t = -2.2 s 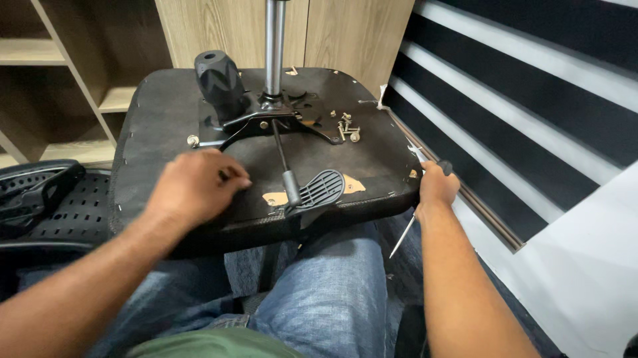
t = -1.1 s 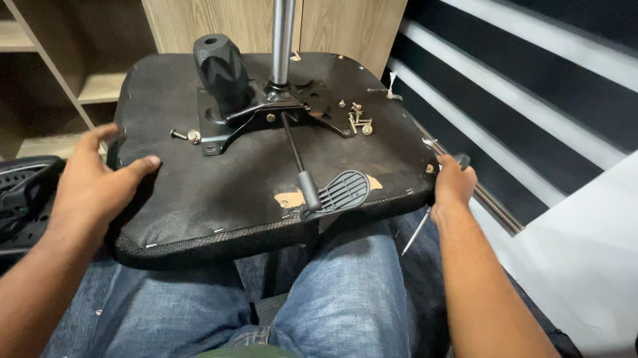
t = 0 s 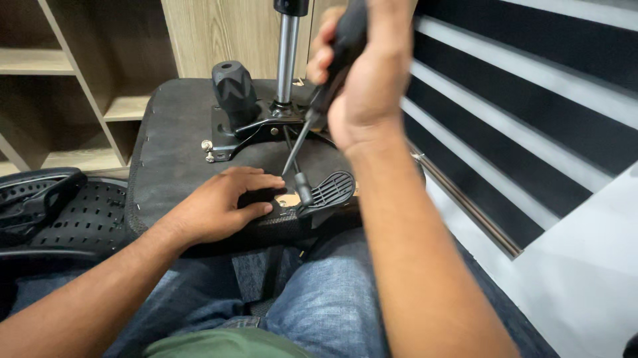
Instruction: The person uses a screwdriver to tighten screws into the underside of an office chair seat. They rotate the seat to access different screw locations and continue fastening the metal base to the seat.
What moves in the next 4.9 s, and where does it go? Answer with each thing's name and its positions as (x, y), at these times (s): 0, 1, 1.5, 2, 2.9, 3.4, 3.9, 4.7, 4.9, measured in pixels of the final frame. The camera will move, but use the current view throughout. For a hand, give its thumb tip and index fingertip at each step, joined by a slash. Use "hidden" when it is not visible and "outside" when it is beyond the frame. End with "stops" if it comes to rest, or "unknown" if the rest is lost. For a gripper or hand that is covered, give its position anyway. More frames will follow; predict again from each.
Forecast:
black-handled screwdriver: (327, 87) (294, 121) (301, 129) (299, 128) (295, 130) (306, 135) stops
left hand: (266, 209)/(278, 184) (273, 200)/(276, 191) stops
right hand: outside/(359, 3) (278, 52)/(284, 45) (307, 54)/(300, 58) (296, 56)/(298, 59) (312, 44)/(293, 63) (338, 57)/(313, 70) (335, 62)/(318, 69) (308, 53)/(292, 64) (316, 53)/(299, 63)

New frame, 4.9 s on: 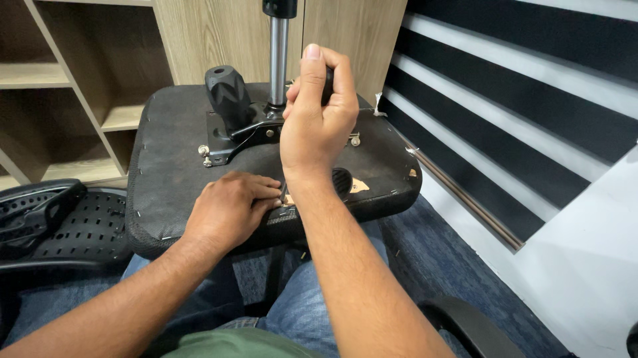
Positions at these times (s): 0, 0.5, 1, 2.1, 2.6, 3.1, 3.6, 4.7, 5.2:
black-handled screwdriver: (305, 131) (293, 131) (296, 131) (292, 135) (286, 132) (286, 133) (289, 133) (284, 131) (296, 134)
left hand: (277, 200)/(275, 193) (277, 201)/(275, 192) (277, 201)/(275, 192) (275, 202)/(274, 194) (277, 200)/(275, 192) (277, 202)/(274, 193) (277, 201)/(274, 194) (277, 200)/(274, 194) (291, 200)/(283, 159)
right hand: (312, 52)/(295, 63) (296, 54)/(285, 67) (303, 56)/(288, 70) (307, 54)/(295, 72) (295, 48)/(277, 67) (299, 43)/(279, 76) (301, 50)/(277, 82) (275, 85)/(268, 54) (302, 66)/(292, 50)

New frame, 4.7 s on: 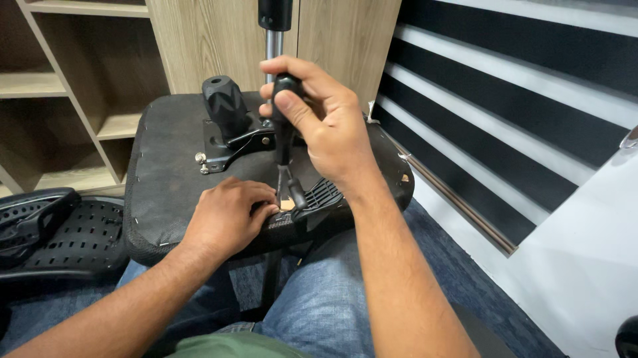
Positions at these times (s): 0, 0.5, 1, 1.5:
left hand: (275, 208)/(272, 201) (290, 207)/(281, 167) (286, 207)/(283, 183) (286, 208)/(284, 186)
right hand: (275, 96)/(268, 68) (301, 79)/(291, 63) (292, 84)/(272, 67) (290, 77)/(282, 63)

